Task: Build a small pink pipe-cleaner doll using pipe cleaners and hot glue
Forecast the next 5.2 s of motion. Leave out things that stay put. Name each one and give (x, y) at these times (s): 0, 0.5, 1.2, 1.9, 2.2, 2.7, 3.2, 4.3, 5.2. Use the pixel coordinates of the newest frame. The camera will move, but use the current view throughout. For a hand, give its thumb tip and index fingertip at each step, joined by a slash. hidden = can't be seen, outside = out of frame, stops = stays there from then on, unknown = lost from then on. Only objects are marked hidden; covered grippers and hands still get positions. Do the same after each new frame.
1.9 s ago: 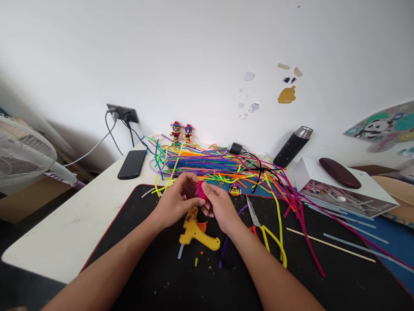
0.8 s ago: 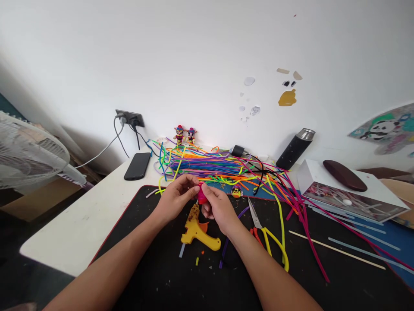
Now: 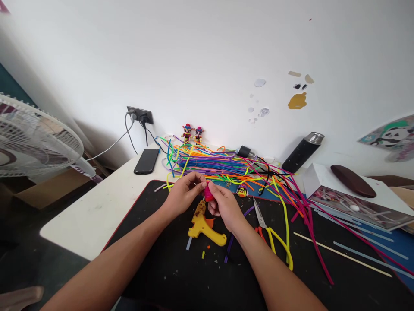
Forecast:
pink pipe-cleaner doll body: (208, 193) (207, 192) (208, 186) (206, 179) (203, 177) (206, 183) (208, 180) (204, 181) (202, 185)
left hand: (210, 182)/(204, 185) (208, 179)/(203, 181) (214, 192)/(211, 173) (207, 184)/(211, 172) (203, 183)/(206, 168) (204, 187)/(211, 172) (211, 185)/(207, 172) (204, 176)/(200, 180) (205, 177)/(206, 183)
right hand: (209, 181)/(210, 197) (208, 181)/(208, 197) (210, 180)/(211, 196) (208, 182)/(204, 184) (213, 178)/(208, 183) (214, 178)/(212, 186) (217, 177)/(220, 192) (214, 177)/(213, 195) (204, 185)/(209, 200)

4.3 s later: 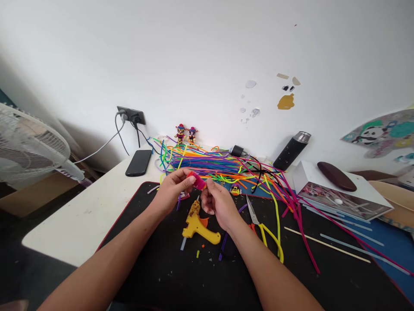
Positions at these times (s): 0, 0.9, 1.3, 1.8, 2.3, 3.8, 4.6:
left hand: (197, 176)/(193, 180) (198, 177)/(199, 183) (197, 178)/(199, 184) (195, 176)/(198, 181) (196, 178)/(203, 178) (200, 179)/(203, 186) (193, 173)/(201, 181)
right hand: (207, 177)/(206, 194) (197, 185)/(202, 199) (197, 185)/(203, 201) (197, 186)/(204, 202) (200, 182)/(208, 201) (196, 187)/(202, 202) (198, 184)/(196, 199)

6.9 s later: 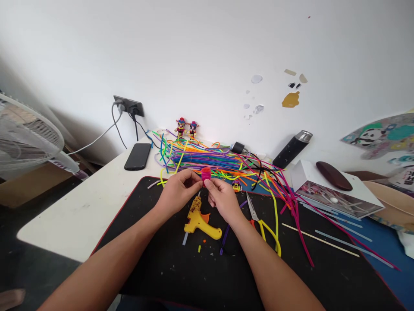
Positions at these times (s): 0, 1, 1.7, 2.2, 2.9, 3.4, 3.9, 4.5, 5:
pink pipe-cleaner doll body: (206, 175) (209, 174) (207, 175) (206, 176) (203, 177) (205, 176) (203, 178) (201, 181) (198, 181)
left hand: (203, 182)/(199, 185) (198, 177)/(194, 185) (203, 180)/(201, 183) (204, 182)/(200, 185) (201, 178)/(199, 181) (205, 179)/(198, 182) (201, 178)/(199, 181) (199, 174)/(205, 167) (200, 174)/(198, 170)
right hand: (205, 179)/(204, 188) (210, 174)/(216, 192) (207, 176)/(210, 191) (203, 180)/(202, 189) (205, 179)/(207, 194) (207, 177)/(210, 195) (206, 178)/(209, 196) (205, 181)/(205, 196) (203, 181)/(206, 194)

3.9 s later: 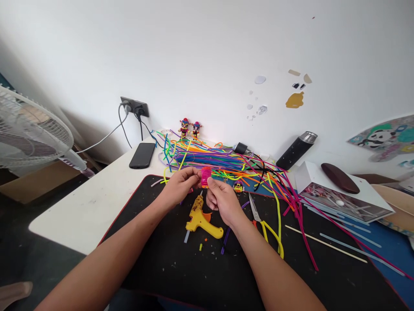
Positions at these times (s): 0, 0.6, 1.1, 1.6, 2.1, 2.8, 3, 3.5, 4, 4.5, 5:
pink pipe-cleaner doll body: (206, 176) (203, 179) (201, 179) (202, 179) (199, 181) (198, 181) (198, 181) (200, 177) (200, 177) (203, 172) (201, 177)
left hand: (204, 177)/(202, 179) (202, 172)/(207, 166) (202, 172)/(201, 169) (200, 171)/(204, 169) (202, 172)/(202, 173) (201, 172)/(201, 173) (200, 173)/(200, 174) (199, 168)/(198, 170) (197, 167)/(202, 167) (203, 175)/(203, 176) (203, 175)/(203, 175)
right hand: (209, 176)/(211, 194) (207, 179)/(207, 195) (206, 179)/(208, 192) (208, 177)/(209, 192) (202, 182)/(201, 190) (201, 183)/(198, 191) (201, 183)/(198, 191) (205, 179)/(203, 190) (203, 181)/(201, 190) (205, 179)/(203, 187) (211, 175)/(208, 188)

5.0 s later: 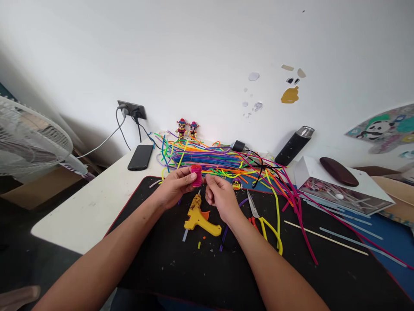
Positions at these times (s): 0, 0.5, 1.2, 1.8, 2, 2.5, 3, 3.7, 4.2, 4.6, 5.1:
pink pipe-cleaner doll body: (196, 175) (202, 183) (202, 186) (202, 188) (202, 188) (204, 187) (203, 185) (203, 177) stops
left hand: (198, 174)/(198, 174) (203, 179)/(201, 188) (203, 180)/(206, 186) (206, 183)/(204, 191) (206, 184)/(203, 190) (206, 181)/(207, 189) (208, 185)/(208, 192) (206, 178)/(200, 174) (208, 182)/(202, 173) (205, 179)/(200, 174) (204, 179)/(198, 177)
right hand: (206, 173)/(205, 187) (211, 171)/(204, 178) (208, 174)/(204, 181) (207, 176)/(201, 181) (207, 177)/(202, 181) (209, 174)/(204, 181) (207, 175)/(203, 178) (213, 170)/(211, 176) (209, 172)/(206, 174) (204, 176)/(204, 175) (201, 178)/(199, 176)

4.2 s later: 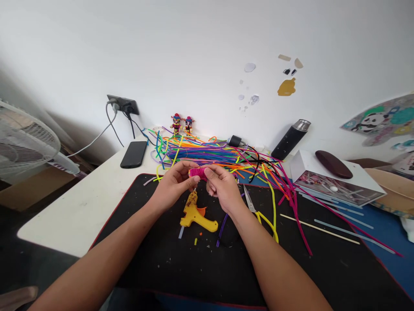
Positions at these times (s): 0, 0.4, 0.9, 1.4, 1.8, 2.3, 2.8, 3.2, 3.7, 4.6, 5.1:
pink pipe-cleaner doll body: (198, 173) (198, 171) (198, 172) (200, 173) (197, 173) (201, 176) (196, 172) (188, 170) (188, 169) (186, 171) (193, 169)
left hand: (203, 178)/(197, 169) (200, 176)/(195, 170) (199, 175)/(193, 173) (197, 171)/(197, 171) (198, 171)/(194, 172) (201, 178)/(196, 176) (198, 177)/(198, 164) (188, 163)/(184, 162) (191, 167)/(187, 163) (192, 167)/(184, 163) (194, 169)/(195, 163)
right hand: (204, 168)/(202, 170) (199, 172)/(200, 171) (196, 175)/(195, 173) (195, 175)/(195, 172) (197, 174)/(195, 172) (201, 170)/(200, 172) (205, 167)/(202, 171) (204, 167)/(202, 175) (195, 174)/(196, 178) stops

